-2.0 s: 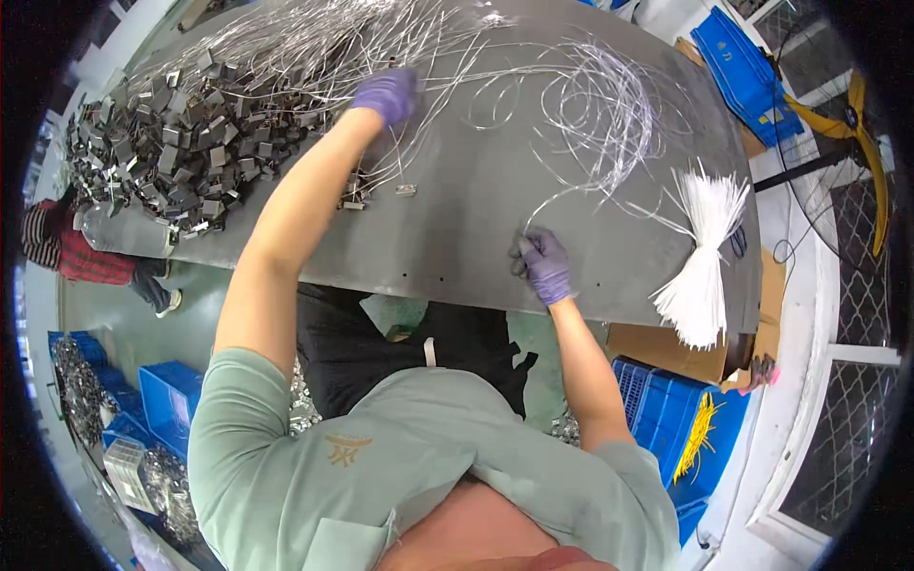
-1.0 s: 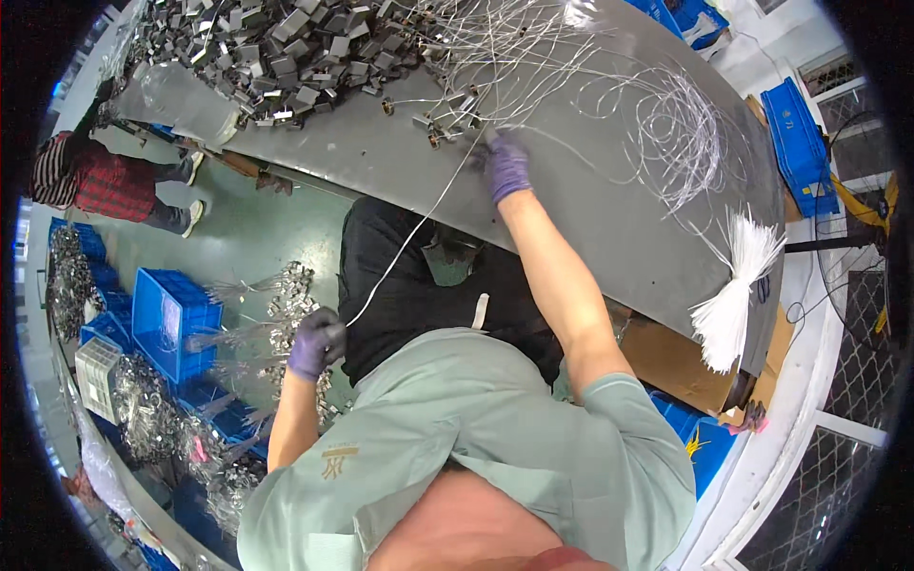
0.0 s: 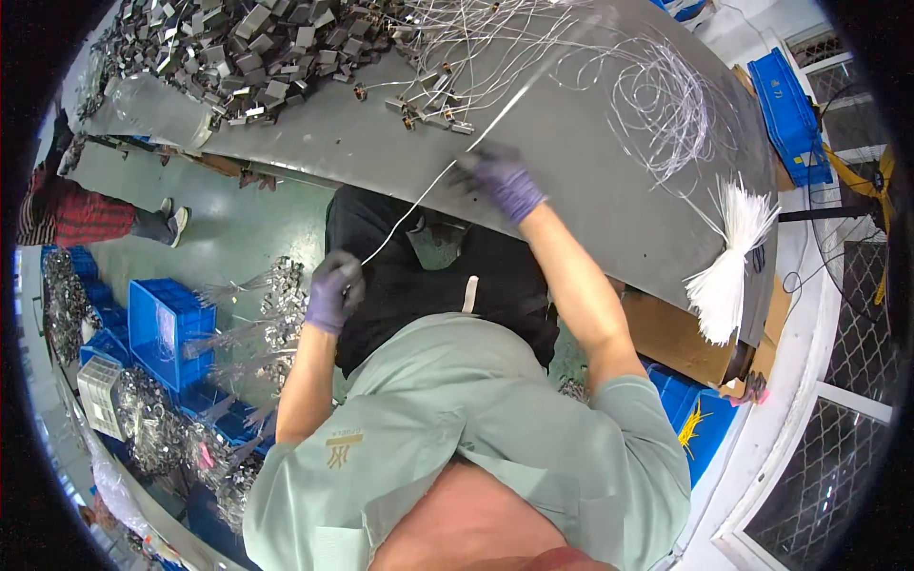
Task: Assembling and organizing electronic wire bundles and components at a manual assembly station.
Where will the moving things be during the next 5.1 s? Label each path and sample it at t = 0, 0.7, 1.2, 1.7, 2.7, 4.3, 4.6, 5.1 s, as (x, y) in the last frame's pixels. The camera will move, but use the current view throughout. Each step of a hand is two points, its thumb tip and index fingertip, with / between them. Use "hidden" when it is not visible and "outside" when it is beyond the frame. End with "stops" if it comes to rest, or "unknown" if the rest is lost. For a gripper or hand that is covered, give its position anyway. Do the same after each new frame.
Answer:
silver wire with metal end piece: (428, 190) (471, 145) (547, 92) stops
clear plastic sleeve tube: (536, 77) (526, 86) (571, 74) stops
silver wire with metal end piece: hidden hidden (419, 55) (374, 62) (364, 157) (484, 199) (502, 208) (495, 190)
clear plastic sleeve tube: hidden hidden hidden (636, 154) (568, 103) (629, 148) (649, 150) (659, 139)
left hand: (350, 263)/(351, 269) (414, 164)/(415, 161) (386, 85)/(388, 69) (337, 96)/(336, 96) (288, 268)/(308, 295) (362, 262)/(362, 284) (373, 272)/(367, 289) (349, 268)/(350, 286)
right hand: (471, 144)/(470, 146) (440, 172)/(441, 163) (617, 160)/(623, 151) (648, 166)/(650, 173) (591, 108)/(593, 105) (611, 186)/(605, 184) (624, 158)/(617, 153) (657, 149)/(651, 144)

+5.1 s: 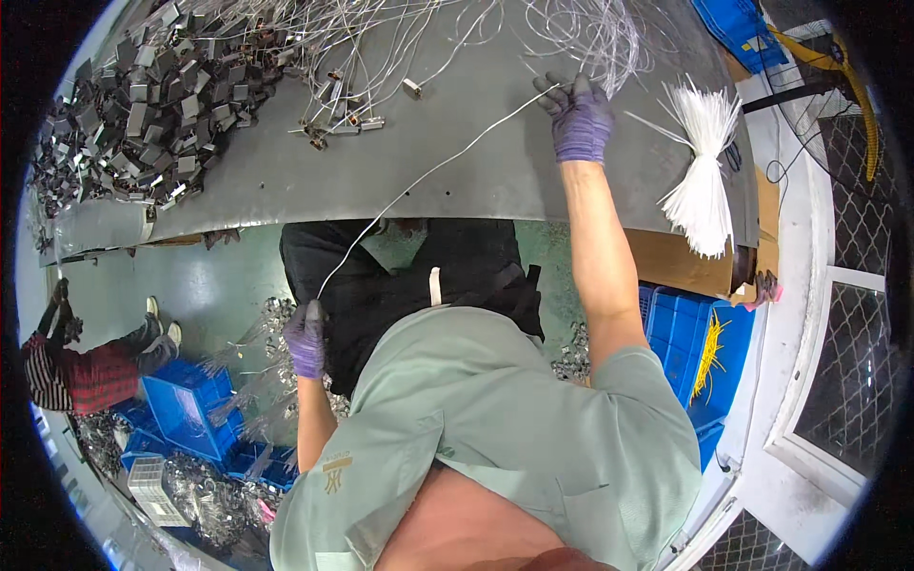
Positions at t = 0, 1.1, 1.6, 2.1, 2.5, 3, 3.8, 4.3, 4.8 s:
silver wire with metal end piece: (421, 178) (338, 141) (345, 138) (360, 104) (381, 96) stops
clear plastic sleeve tube: (583, 64) (368, 28) (362, 32) (348, 48) (394, 28) stops
silver wire with metal end piece: hidden hidden hidden hidden (315, 84) (283, 107) (324, 228) (310, 208) (334, 203)
clear plastic sleeve tube: hidden hidden hidden hidden hidden (555, 89) (394, 58) (425, 18) (408, 23)
left hand: (313, 302)/(322, 317) (319, 220)/(332, 246) (315, 201)/(345, 207) (337, 146)/(353, 137) (309, 118)/(300, 105) (267, 147)/(270, 138) (301, 369)/(309, 377) (294, 353)/(301, 365) (302, 342)/(306, 353)
right hand: (582, 76)/(575, 73) (366, 119)/(380, 125) (367, 98)/(380, 107) (356, 144)/(367, 139) (522, 84)/(533, 83) (590, 118)/(590, 120) (334, 134)/(328, 136) (394, 49)/(391, 50) (384, 81)/(385, 83)

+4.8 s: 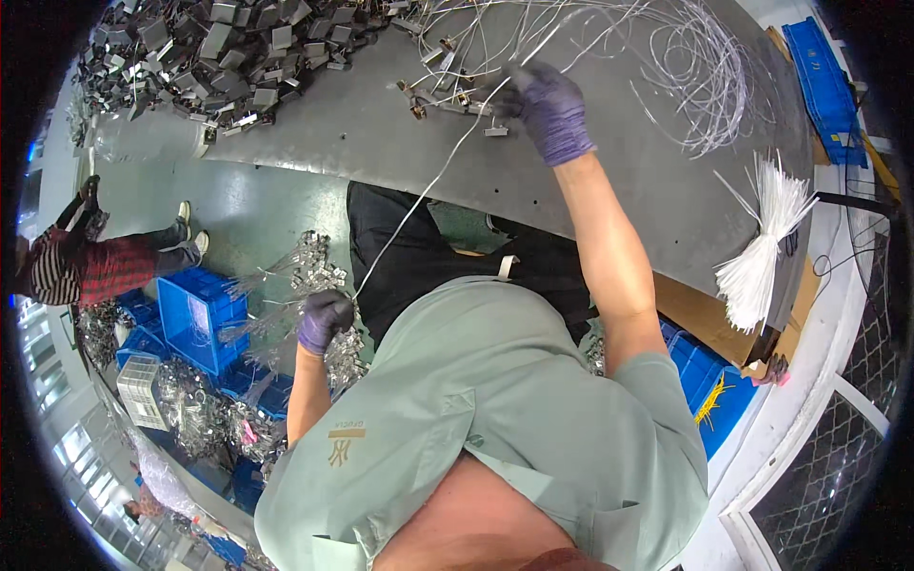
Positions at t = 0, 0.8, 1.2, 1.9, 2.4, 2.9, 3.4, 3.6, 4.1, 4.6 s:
silver wire with metal end piece: (428, 188) (496, 121) (551, 86) (586, 82) stops
clear plastic sleeve tube: (557, 29) (542, 58) (595, 51) (604, 44) stops
silver wire with metal end piece: hidden hidden hidden (469, 64) (456, 67) (408, 189) (408, 186) (416, 177) (448, 142) (498, 108)
clear plastic sleeve tube: hidden hidden hidden (704, 126) (596, 100) (559, 75) (589, 68) (556, 47) (516, 72) (601, 63)
left hand: (347, 301)/(347, 311) (459, 160)/(454, 141) (508, 132)/(501, 101) (468, 121)/(475, 93) (425, 112)/(430, 98) (332, 295)/(333, 314) (318, 294)/(320, 314) (330, 283)/(331, 302) (393, 202)/(405, 215) (439, 119)/(449, 114)
right hand: (509, 75)/(506, 74) (455, 174)/(467, 158) (541, 99)/(550, 99) (695, 171)/(694, 176) (520, 153)/(513, 144) (486, 97)/(483, 88) (524, 76)/(525, 70) (489, 96)/(487, 94) (431, 158)/(437, 162) (464, 130)/(476, 134)

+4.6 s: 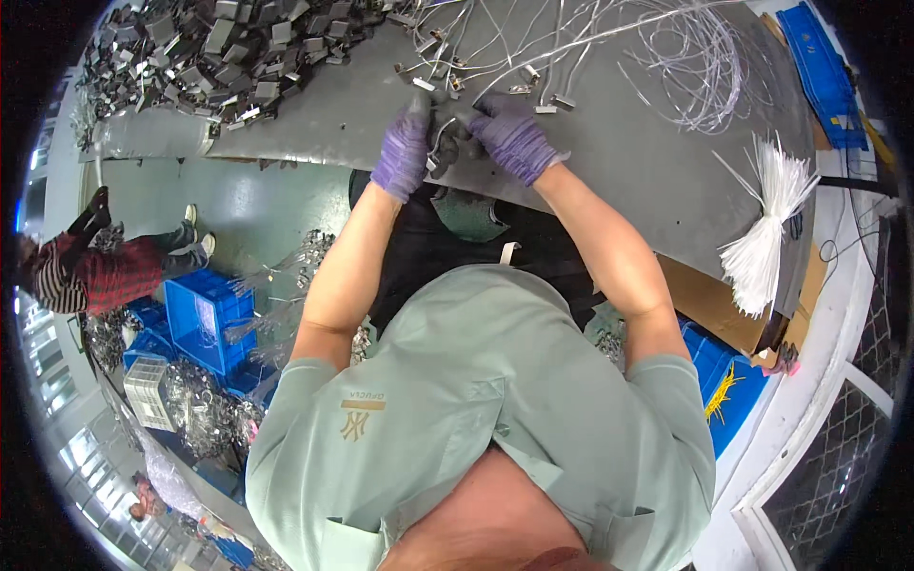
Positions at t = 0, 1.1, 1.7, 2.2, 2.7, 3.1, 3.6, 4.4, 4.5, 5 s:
silver wire with metal end piece: (488, 89) (537, 89) (537, 89) (537, 89) (537, 89) (537, 89) (537, 89) hidden hidden hidden
clear plastic sleeve tube: (586, 40) (561, 45) (561, 45) (561, 45) hidden hidden hidden hidden hidden hidden
silver wire with metal end piece: hidden (403, 53) (399, 60) (395, 96) (346, 87) (369, 63) (367, 101) (368, 136) (377, 130) (423, 138)
clear plastic sleeve tube: hidden (649, 104) (689, 156) (597, 100) (493, 24) (471, 47) (487, 38) (535, 34) (537, 31) outside
wired gray rectangular component: hidden (397, 88) (399, 88) (398, 122) (306, 156) (333, 114) (370, 52) hidden hidden hidden
left hand: (432, 102)/(442, 99) (395, 97)/(388, 78) (371, 102)/(387, 106) (396, 153)/(391, 125) (316, 166)/(301, 148) (342, 127)/(313, 103) (336, 199)/(318, 172) (309, 286)/(304, 266) (314, 283)/(310, 262) (389, 232)/(403, 208)
right hand: (457, 113)/(470, 118) (669, 124)/(666, 111) (682, 208)/(691, 209) (543, 173)/(533, 179) (439, 64)/(433, 60) (431, 109)/(429, 109) (418, 76)/(411, 73) (489, 37)/(484, 33) (491, 35)/(488, 31) (506, 20)/(511, 16)

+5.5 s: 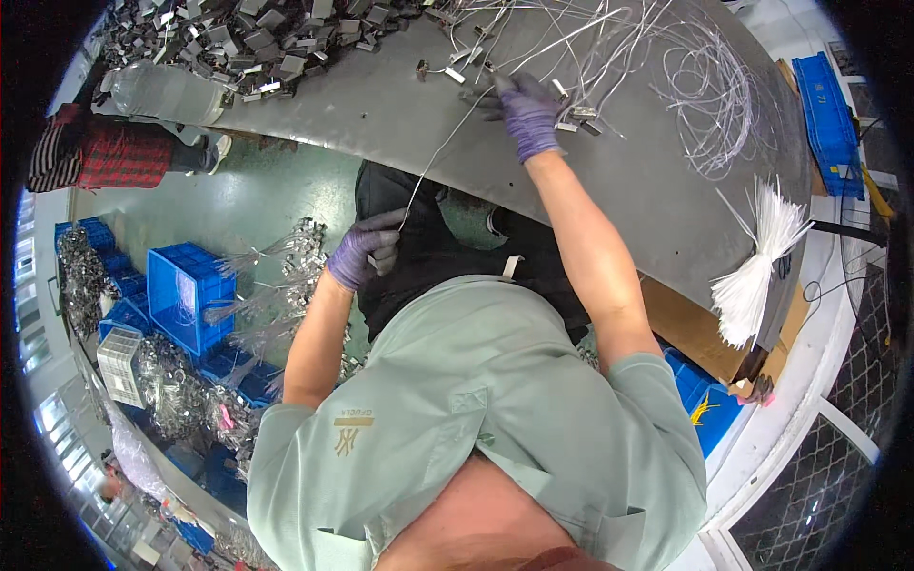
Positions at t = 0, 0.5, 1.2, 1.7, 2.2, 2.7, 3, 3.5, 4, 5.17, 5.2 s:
silver wire with metal end piece: (446, 143) (436, 138) (462, 128) (464, 133) (457, 142) (476, 152) (495, 133) (591, 104) (573, 100) stops
clear plastic sleeve tube: (568, 37) (570, 25) (521, 34) (525, 33) (533, 51) (543, 64) (581, 61) (627, 56) (605, 63) stops
silver wire with metal end piece: hidden hidden hidden hidden hidden hidden hidden hidden (517, 61) (478, 175) (478, 174)
clear plastic sleeve tube: hidden hidden hidden hidden hidden hidden hidden hidden (699, 144) (681, 96) (684, 98)
left hand: (391, 237)/(407, 214) (412, 213)/(425, 194) (455, 155)/(455, 168) (445, 154)/(448, 161) (440, 161)/(448, 165) (457, 170)/(465, 178) (461, 124)/(471, 126) (516, 91)/(512, 73) (471, 81)/(473, 76) (346, 265)/(338, 283) (345, 263)/(338, 281)
right hand: (497, 75)/(492, 80) (501, 59)/(493, 62) (479, 75)/(470, 86) (479, 91)/(470, 97) (467, 115)/(459, 110) (478, 153)/(475, 132) (500, 120)/(506, 114) (596, 113)/(606, 117) (708, 166)/(709, 171) (635, 98)/(625, 89) (641, 98)/(632, 89)

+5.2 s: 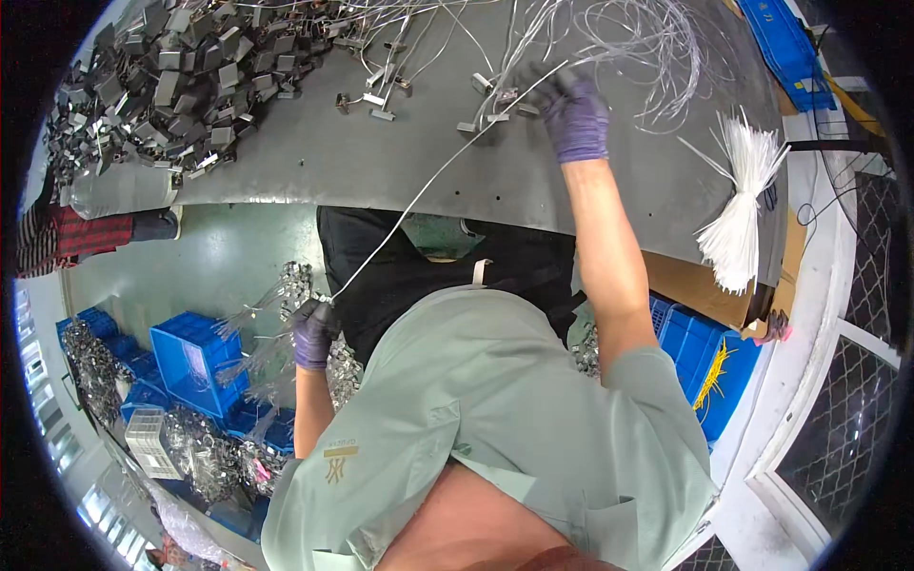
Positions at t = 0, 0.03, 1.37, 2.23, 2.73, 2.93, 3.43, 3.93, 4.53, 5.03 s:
silver wire with metal end piece: (421, 193) (421, 192) (444, 179) (516, 127) (565, 118) (578, 124) stops
clear plastic sleeve tube: (614, 54) (618, 56) (572, 63) (567, 69) (577, 59) stops
silver wire with metal end piece: hidden hidden hidden hidden (517, 49) (518, 38) (511, 33) (349, 138) (354, 197) (362, 171)
clear plastic sleeve tube: hidden hidden hidden hidden hidden hidden (592, 62) (516, 62) (457, 22) (505, 15)
left hand: (324, 306)/(322, 324) (323, 304)/(322, 322) (346, 271)/(347, 290) (448, 150)/(448, 140) (517, 121)/(530, 101) (509, 98)/(518, 81) (481, 96)/(484, 81) (370, 199)/(360, 166) (311, 316)/(318, 301) (298, 308)/(303, 298)
right hand: (566, 70)/(554, 63) (572, 68)/(561, 61) (498, 118)/(499, 114) (481, 145)/(491, 128) (556, 116)/(562, 122) (565, 116)/(578, 111) (615, 94)/(614, 88) (470, 125)/(459, 124) (398, 87)/(397, 85) (446, 53)/(450, 49)

